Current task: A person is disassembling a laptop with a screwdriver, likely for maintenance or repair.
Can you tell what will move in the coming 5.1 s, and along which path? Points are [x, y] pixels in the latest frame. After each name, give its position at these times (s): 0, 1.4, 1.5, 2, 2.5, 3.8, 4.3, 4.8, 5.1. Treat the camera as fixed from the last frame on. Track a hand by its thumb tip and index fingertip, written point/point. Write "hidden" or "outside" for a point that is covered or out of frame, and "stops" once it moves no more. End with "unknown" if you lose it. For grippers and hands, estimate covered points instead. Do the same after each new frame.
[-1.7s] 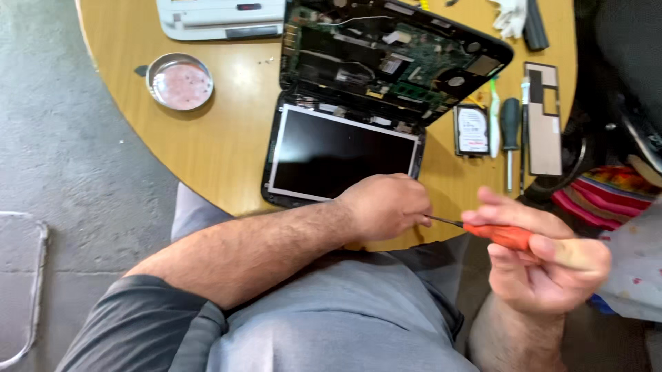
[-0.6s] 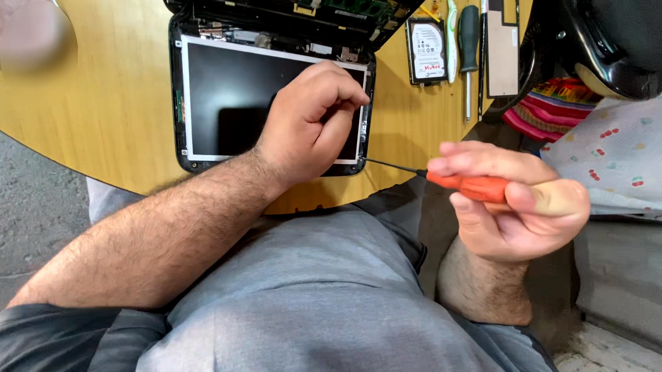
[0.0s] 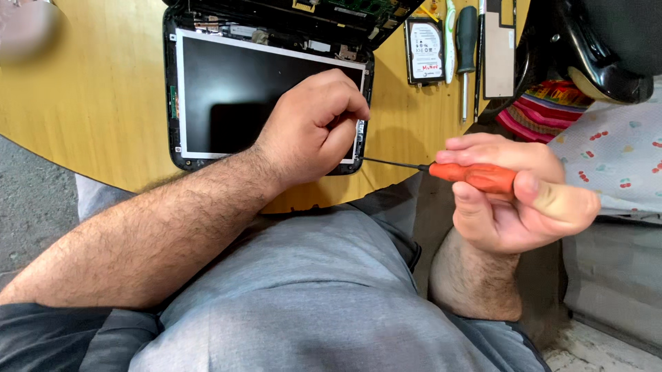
orange-handled screwdriver: [447, 172] [554, 195] [595, 177] [566, 124] [566, 144] [541, 189] [524, 193] [523, 195] [531, 199]
left hand: [340, 117]/[363, 118] [351, 127]/[369, 127] [350, 126]/[367, 128] [354, 130]/[374, 133] [366, 124]/[385, 121] [380, 154]/[381, 153] [376, 158]/[372, 159] [374, 162]/[368, 161] [372, 168]/[377, 157]
right hand: [464, 182]/[524, 177] [606, 227]/outside [649, 226]/outside [597, 141]/[636, 139] [607, 156]/[611, 146] [611, 217]/outside [593, 225]/outside [564, 214]/outside [579, 215]/outside

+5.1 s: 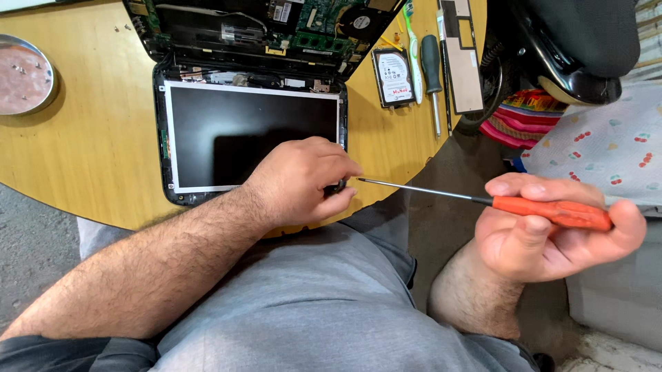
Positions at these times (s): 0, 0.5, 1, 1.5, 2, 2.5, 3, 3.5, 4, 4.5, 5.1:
orange-handled screwdriver: [496, 204] [522, 208] [437, 164] [256, 86] [361, 94] [409, 121] [381, 117] [360, 107] [374, 106] [364, 125] [319, 112]
black partly disassembled laptop: [253, 76] [253, 76] [253, 76] [253, 76] [251, 78] [245, 67] [256, 90] [259, 91] [268, 103] stops
left hand: [353, 188]/[357, 178] [200, 149]/[188, 128] [190, 182]/[185, 152] [176, 169]/[164, 138] [128, 102]/[117, 51] [147, 112]/[153, 84] [175, 139]/[169, 103] [145, 122]/[170, 86] [152, 145]/[171, 93] [152, 147]/[165, 89] [149, 145]/[170, 92]
right hand: [541, 215]/[622, 208] [571, 226]/[582, 203] [492, 181]/[559, 167] [299, 109]/[304, 52] [395, 99]/[410, 63] [473, 144]/[465, 106] [437, 130]/[442, 97] [397, 115]/[406, 81] [394, 107]/[397, 67] [396, 131]/[397, 78] [324, 109]/[347, 74]

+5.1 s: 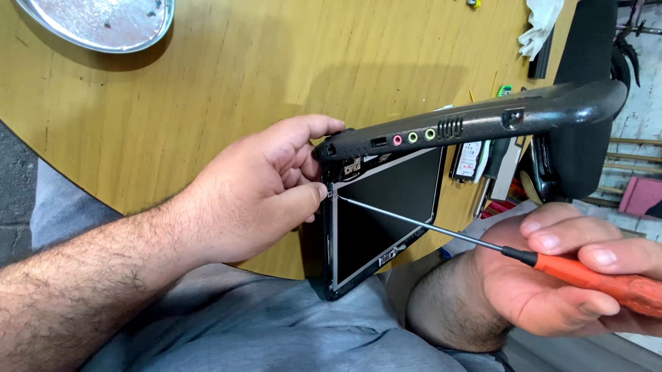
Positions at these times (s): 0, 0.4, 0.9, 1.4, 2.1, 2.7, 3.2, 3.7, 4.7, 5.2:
orange-handled screwdriver: [536, 260] [575, 263] [526, 236] [483, 190] [445, 176] [444, 184] stops
black partly disassembled laptop: [395, 159] [388, 153] [382, 135] [390, 134] [393, 142] [385, 157] [389, 182] [388, 188] [373, 187] [374, 180]
left hand: [313, 191]/[348, 135] [319, 192]/[345, 130] [305, 165]/[318, 127] [288, 158]/[285, 157] [311, 147]/[323, 129] [329, 164]/[334, 128] [331, 193]/[326, 167] [326, 198]/[325, 174] [318, 190]/[325, 168] [320, 190]/[325, 161]
right hand: [608, 308]/[608, 262] [639, 314]/[640, 280] [543, 256]/[565, 280] [485, 210]/[518, 234] [449, 198]/[451, 201] [327, 249]/[355, 181] [334, 250]/[344, 203] [309, 287]/[332, 210] [303, 283]/[317, 217] [299, 282]/[315, 213]

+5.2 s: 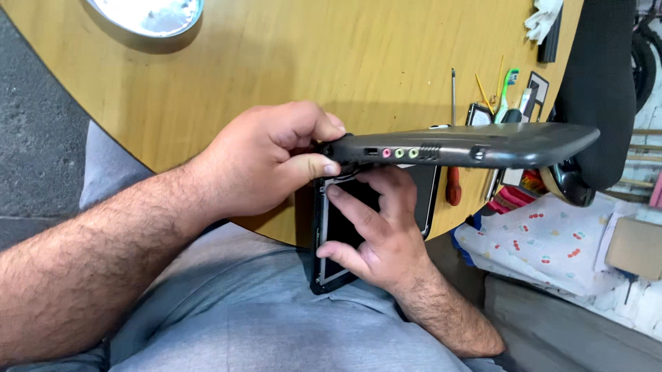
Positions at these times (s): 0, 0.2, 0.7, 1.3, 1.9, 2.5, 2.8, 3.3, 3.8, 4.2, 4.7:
orange-handled screwdriver: [453, 172] [453, 172] [453, 172] [453, 172] [453, 172] [453, 172] [453, 172] [457, 156] [495, 171] [515, 248] [462, 274]
black partly disassembled laptop: [385, 163] [391, 156] [397, 159] [396, 164] [390, 162] [401, 138] [414, 125] [391, 120] stops
left hand: [334, 167]/[339, 141] [337, 166]/[341, 138] [343, 172]/[343, 148] [341, 176]/[341, 156] [336, 172]/[338, 147] [334, 130]/[347, 112] [344, 107]/[354, 90] [299, 114]/[292, 108] [288, 142]/[275, 94] [333, 209]/[344, 187] [403, 262]/[408, 209]
right hand: [316, 253]/[330, 190] [324, 257]/[336, 192] [322, 258]/[341, 184] [319, 240]/[346, 182] [313, 247]/[336, 195] [345, 248]/[367, 184] [486, 208]/[514, 197] [458, 190]/[478, 173] [500, 204]/[507, 198] [538, 277]/[543, 270] [485, 298]/[495, 288]

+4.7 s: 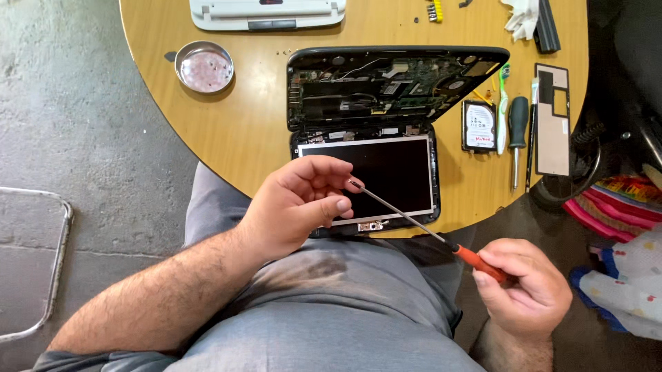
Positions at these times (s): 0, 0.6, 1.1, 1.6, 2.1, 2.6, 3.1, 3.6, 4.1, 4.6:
orange-handled screwdriver: [457, 250] [452, 254] [462, 257] [492, 268] [473, 224] [381, 164] [368, 149] [367, 149] [349, 144] [331, 132]
left hand: [347, 206]/[349, 168] [343, 191]/[340, 186] [342, 198]/[343, 197] [339, 210]/[338, 209] [308, 211]/[306, 188] [303, 235]/[305, 172] [298, 229]/[304, 175] [297, 228]/[303, 174] stops
right hand: [476, 266]/[486, 256] [468, 269]/[480, 260] [485, 277]/[493, 256] [518, 294]/[562, 285] [505, 242]/[568, 227] [378, 164]/[404, 148] [353, 148]/[378, 129] [350, 149]/[377, 130] [329, 153]/[350, 124] [306, 148]/[337, 110]

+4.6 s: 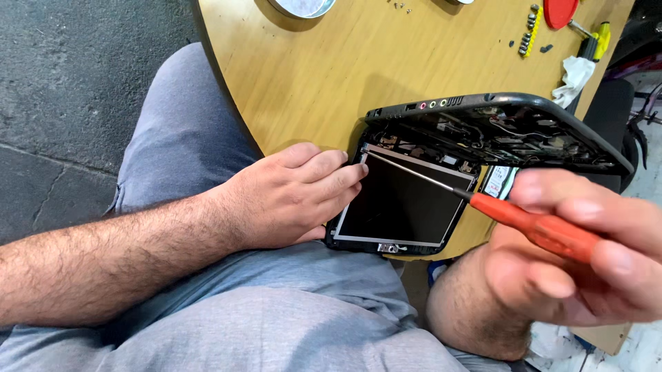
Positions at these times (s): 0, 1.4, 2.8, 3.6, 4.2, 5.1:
orange-handled screwdriver: [477, 200] [473, 206] [524, 240] [494, 221] [496, 227] [498, 226]
left hand: [317, 234]/[355, 184] [321, 237]/[356, 184] [366, 185]/[353, 181] [361, 187]/[338, 176] stops
right hand: [541, 282]/[608, 256] [517, 275]/[610, 263] [577, 295]/[655, 305] [545, 274]/[558, 253] [532, 259]/[565, 235] [512, 253]/[642, 290]

